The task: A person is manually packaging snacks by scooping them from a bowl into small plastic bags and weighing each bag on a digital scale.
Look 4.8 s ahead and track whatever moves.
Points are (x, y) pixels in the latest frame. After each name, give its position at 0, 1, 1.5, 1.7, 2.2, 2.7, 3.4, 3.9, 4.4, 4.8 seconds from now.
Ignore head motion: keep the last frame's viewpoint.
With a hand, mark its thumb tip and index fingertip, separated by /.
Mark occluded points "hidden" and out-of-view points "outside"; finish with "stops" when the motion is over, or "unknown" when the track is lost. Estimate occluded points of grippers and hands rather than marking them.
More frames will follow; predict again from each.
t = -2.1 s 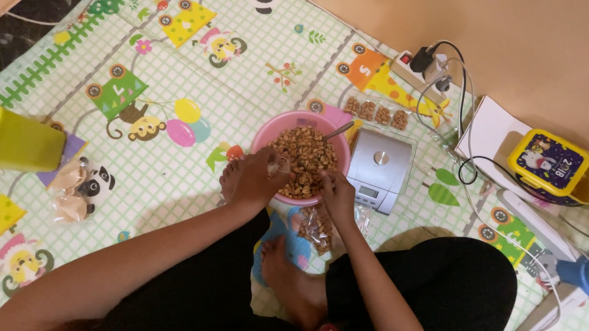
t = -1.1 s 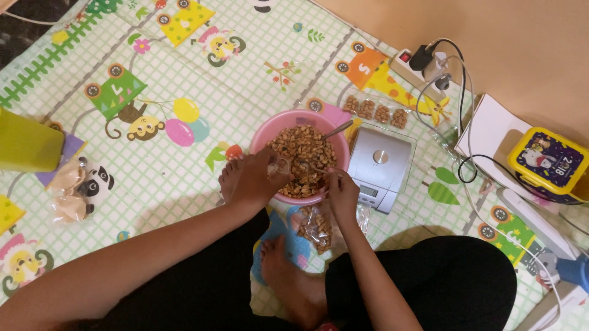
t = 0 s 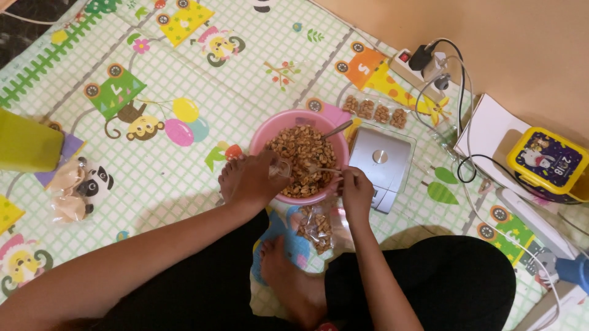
small clear plastic spoon: (325, 169) (327, 165) (324, 171) (320, 170) (328, 170) (309, 178) (319, 173) (310, 175) (314, 175) (320, 172)
right hand: (347, 171)/(341, 170) (341, 171)/(340, 171) (337, 173)/(336, 173) (333, 175)/(333, 174) (353, 175)/(346, 172) (327, 188)/(325, 183) (331, 180)/(330, 177) (320, 179)/(318, 176) (332, 181)/(326, 177) (334, 177)/(333, 175)

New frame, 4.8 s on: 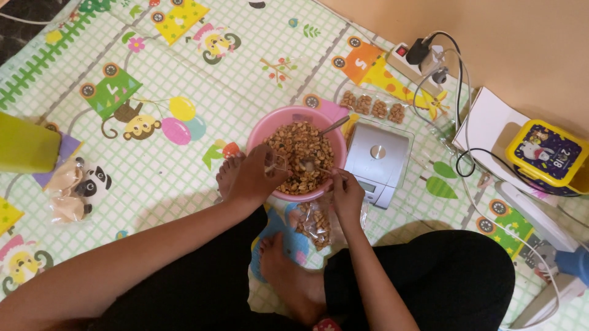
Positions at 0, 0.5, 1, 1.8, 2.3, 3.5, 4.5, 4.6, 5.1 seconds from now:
small clear plastic spoon: (319, 169) (313, 172) (323, 169) (321, 176) (330, 163) (302, 181) hidden hidden (313, 158)
small clear bag of snacks: (275, 164) (276, 164) (275, 163) (275, 163) (280, 166) (288, 171) (320, 184) (330, 187) (372, 192)
left hand: (283, 174)/(268, 160) (283, 174)/(269, 161) (284, 172)/(270, 161) (286, 172)/(268, 161) (284, 177)/(275, 161) (297, 183)/(282, 163) (328, 170)/(321, 165) (336, 177)/(330, 167) (371, 218)/(370, 186)
right hand: (333, 174)/(332, 171) (325, 175)/(325, 173) (336, 171)/(333, 174) (342, 175)/(335, 176) (361, 162)/(350, 165) (311, 196)/(310, 187) (347, 184)/(338, 170) (335, 201)/(338, 176) (374, 208)/(376, 192)

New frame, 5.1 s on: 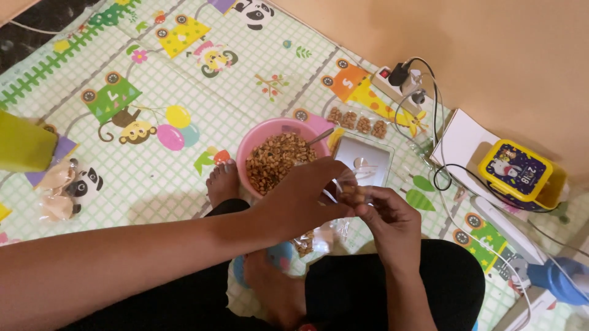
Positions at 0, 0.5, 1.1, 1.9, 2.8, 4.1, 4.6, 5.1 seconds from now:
small clear bag of snacks: (351, 190) (361, 208) (358, 212) (353, 216) (347, 205) (345, 205) (347, 211) (342, 212)
left hand: (348, 211)/(348, 184) (357, 226)/(360, 202) (349, 218)/(355, 209) (351, 211)/(348, 213) (342, 198)/(343, 200) (344, 200)/(343, 200) (345, 211)/(349, 210) (352, 214)/(350, 211)
right hand: (354, 206)/(356, 192) (361, 218)/(362, 208) (365, 216)/(367, 209) (366, 218)/(383, 191) (348, 219)/(371, 182) (351, 216)/(384, 176) (360, 214)/(382, 190) (358, 219)/(391, 189)

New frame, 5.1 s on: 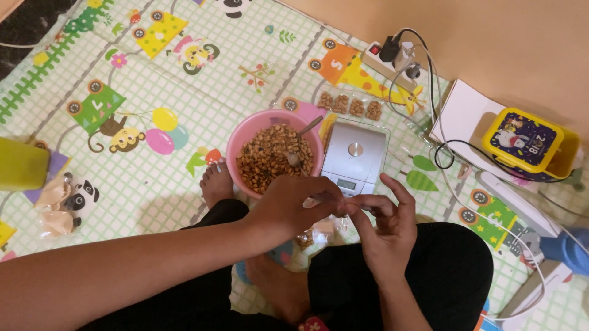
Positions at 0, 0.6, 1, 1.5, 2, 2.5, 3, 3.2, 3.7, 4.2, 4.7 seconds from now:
small clear bag of snacks: (331, 206) (335, 208) (343, 210) (354, 209) (356, 207) (346, 202) (339, 194) (339, 195) (346, 195) (310, 234) (310, 234)
small empty clear plastic bag: hidden hidden hidden hidden hidden hidden hidden hidden (322, 214) (322, 214) (329, 200)
left hand: (340, 209)/(338, 204) (336, 214)/(336, 205) (344, 216)/(344, 208) (342, 213)/(343, 205) (341, 208)/(340, 201) (328, 191)/(330, 187) (334, 215)/(335, 174) (333, 213)/(333, 177) (306, 186)/(313, 170) (294, 180)/(302, 168) (292, 180)/(301, 171)
right hand: (350, 211)/(384, 176) (345, 217)/(383, 178) (356, 216)/(391, 185) (372, 216)/(412, 207) (380, 214)/(422, 208) (361, 215)/(375, 175) (344, 216)/(352, 178) (341, 216)/(352, 176) (351, 205)/(350, 197) (327, 216)/(327, 200) (337, 205)/(338, 206)

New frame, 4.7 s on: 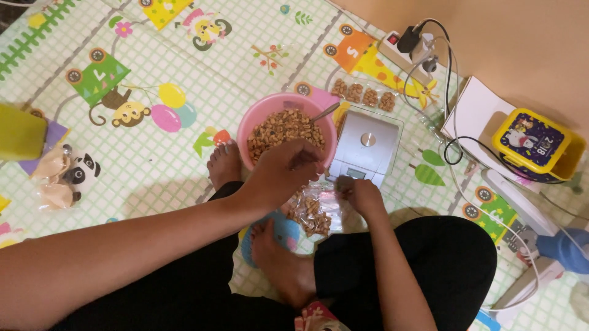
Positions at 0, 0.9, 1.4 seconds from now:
small empty clear plastic bag: (339, 190) (357, 175) (358, 180)
left hand: (311, 168)/(320, 159) (345, 185)/(344, 183) (344, 195)/(348, 176)

